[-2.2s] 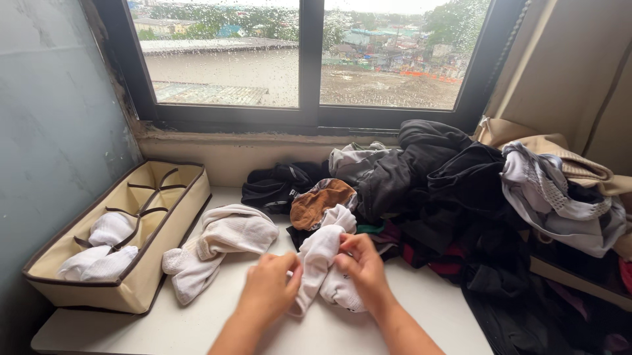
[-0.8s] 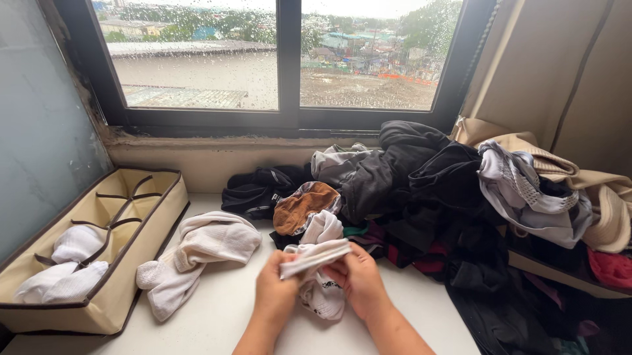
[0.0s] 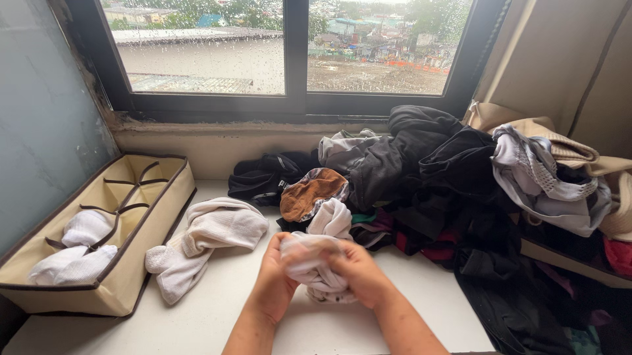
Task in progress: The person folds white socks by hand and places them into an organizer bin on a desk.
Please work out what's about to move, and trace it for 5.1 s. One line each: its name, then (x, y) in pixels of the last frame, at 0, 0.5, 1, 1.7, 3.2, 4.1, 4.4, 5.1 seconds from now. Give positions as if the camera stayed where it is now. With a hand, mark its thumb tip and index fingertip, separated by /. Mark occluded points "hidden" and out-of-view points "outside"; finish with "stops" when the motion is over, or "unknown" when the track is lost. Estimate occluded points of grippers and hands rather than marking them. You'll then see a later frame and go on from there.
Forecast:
white sock: (318, 256) (323, 254) (318, 255) (317, 254) (316, 269) (315, 269) (315, 266) (314, 263)
left hand: (298, 250)/(301, 240) (312, 259)/(314, 254) (308, 263)/(306, 249) (307, 262)/(306, 248) (303, 257)/(311, 243) (303, 257)/(303, 248) (311, 261)/(313, 252) (312, 268)/(309, 251)
right hand: (327, 253)/(318, 246) (339, 247)/(335, 238) (326, 254)/(322, 245) (330, 249)/(330, 238) (324, 267)/(317, 253) (319, 264)/(313, 255) (326, 252)/(324, 247) (326, 254)/(322, 240)

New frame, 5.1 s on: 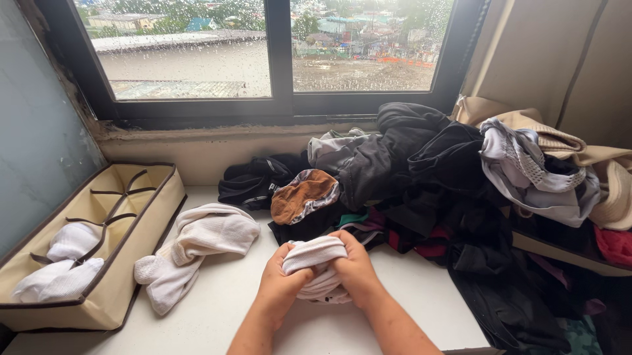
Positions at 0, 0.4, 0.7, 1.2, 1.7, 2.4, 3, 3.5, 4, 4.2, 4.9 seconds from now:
white sock: (315, 264) (310, 265) (319, 259) (309, 263) (310, 262) (323, 256) (317, 258) (318, 266) (295, 250) (301, 256) (299, 247)
left hand: (312, 270)/(309, 253) (294, 261)/(299, 249) (314, 272)/(314, 255) (296, 257)/(306, 248) (307, 265)/(305, 250) (310, 263)/(317, 251) (312, 265)/(318, 249) (298, 255)/(317, 251) (286, 246)/(293, 239) (289, 245)/(305, 241) (303, 253)/(299, 249)
right hand: (327, 255)/(322, 241) (315, 270)/(314, 249) (329, 252)/(322, 241) (316, 257)/(317, 246) (316, 268)/(308, 253) (336, 247)/(335, 239) (329, 246)/(320, 236) (324, 248)/(321, 235) (322, 251)/(323, 234) (327, 242)/(322, 244) (326, 247)/(326, 241)

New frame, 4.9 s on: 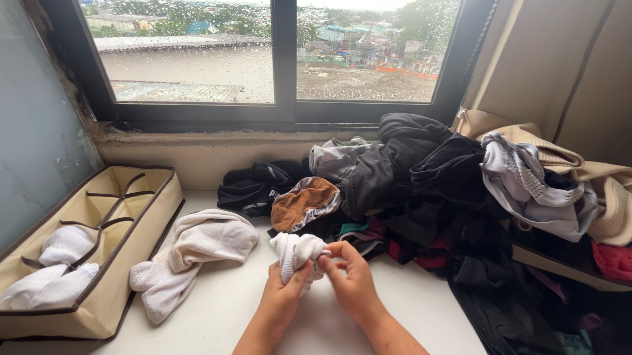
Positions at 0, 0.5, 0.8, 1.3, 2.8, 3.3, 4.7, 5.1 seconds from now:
white sock: (297, 256) (292, 251) (300, 259) (317, 259) (333, 260) (386, 248) stops
white sock with black logo: (193, 252) (193, 252) (193, 252) (193, 252) (195, 255) (280, 256) (304, 261) (306, 265)
left hand: (302, 262)/(297, 258) (260, 249)/(267, 246) (272, 254)/(284, 256) (211, 259)/(228, 251) (184, 284)/(164, 244) (299, 271)/(300, 246) (317, 268)/(310, 266) (323, 271)/(313, 252)
right hand: (325, 256)/(325, 250) (382, 234)/(374, 232) (342, 250)/(353, 224) (417, 239)/(427, 229) (358, 254)/(363, 246) (319, 275)/(327, 254) (345, 246)/(334, 247) (340, 250)/(333, 245)

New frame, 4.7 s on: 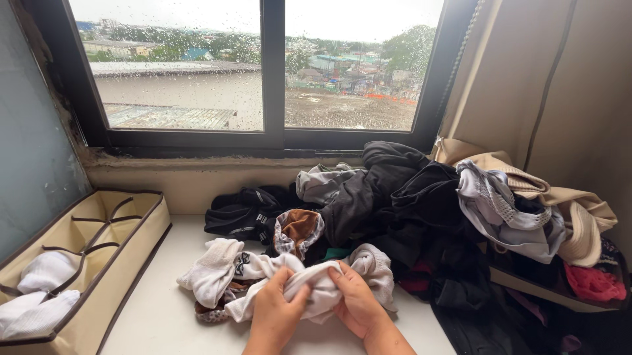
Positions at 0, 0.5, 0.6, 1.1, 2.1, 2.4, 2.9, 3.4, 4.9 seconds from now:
white sock with black logo: (291, 283) (293, 287) (296, 285) (305, 282) (297, 278) (298, 282) (300, 282) (301, 282) (313, 280)
left hand: (305, 290)/(298, 288) (310, 293)/(301, 274) (297, 293)/(293, 277) (300, 291)/(299, 279) (294, 276)/(284, 260) (299, 285)/(307, 272) (303, 284)/(308, 272) (315, 290)/(315, 276) (308, 291)/(304, 277)
right hand: (331, 268)/(321, 269) (326, 272)/(320, 267) (328, 270)/(320, 265) (341, 272)/(332, 262) (332, 272)/(327, 263) (327, 275)/(320, 264) (322, 278)/(317, 268) (325, 271)/(321, 259) (327, 269)/(327, 263)

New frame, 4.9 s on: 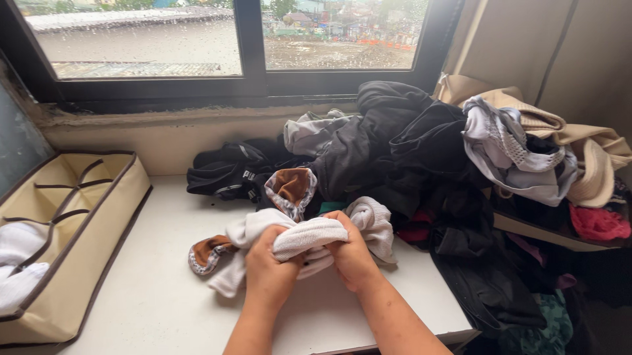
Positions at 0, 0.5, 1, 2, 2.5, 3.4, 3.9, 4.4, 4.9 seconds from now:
left hand: (299, 253)/(294, 238) (311, 251)/(305, 243) (306, 253)/(294, 241) (284, 234)/(293, 224) (303, 264)/(302, 228) (291, 251)/(306, 220) (299, 250)/(283, 209) (311, 254)/(296, 211) (285, 256)/(289, 210)
right hand: (319, 228)/(318, 222) (325, 224)/(322, 219) (319, 233)/(317, 225) (311, 260)/(297, 225) (311, 254)/(305, 230) (320, 225)/(317, 215) (310, 249)/(314, 214) (325, 226)/(342, 204) (320, 233)/(320, 208)

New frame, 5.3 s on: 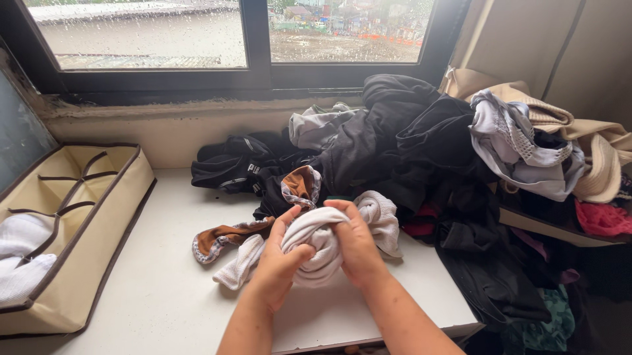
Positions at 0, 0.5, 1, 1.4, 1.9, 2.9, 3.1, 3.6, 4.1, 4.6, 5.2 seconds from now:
white sock with black logo: (315, 245) (319, 243) (301, 236) (302, 240) (301, 241) (236, 241) (259, 228) (280, 237) (289, 243) (260, 238) (296, 214)
left hand: (310, 249)/(300, 208) (307, 247)/(320, 225) (288, 239)/(280, 198) (293, 244)/(291, 203) (298, 242)/(279, 205) (146, 215)/(158, 208) (129, 220)/(136, 215) (93, 198)/(80, 185) (134, 233)/(133, 235) outside/(14, 184) (75, 200)/(82, 183)
right hand: (331, 219)/(324, 203) (339, 215)/(336, 197) (326, 222)/(330, 201) (328, 219)/(326, 215) (331, 225)/(318, 228) (344, 241)/(340, 225) (421, 210)/(407, 192) (476, 201)/(477, 191) (444, 234)/(445, 209) (474, 222)/(488, 220) (522, 209)/(528, 209)

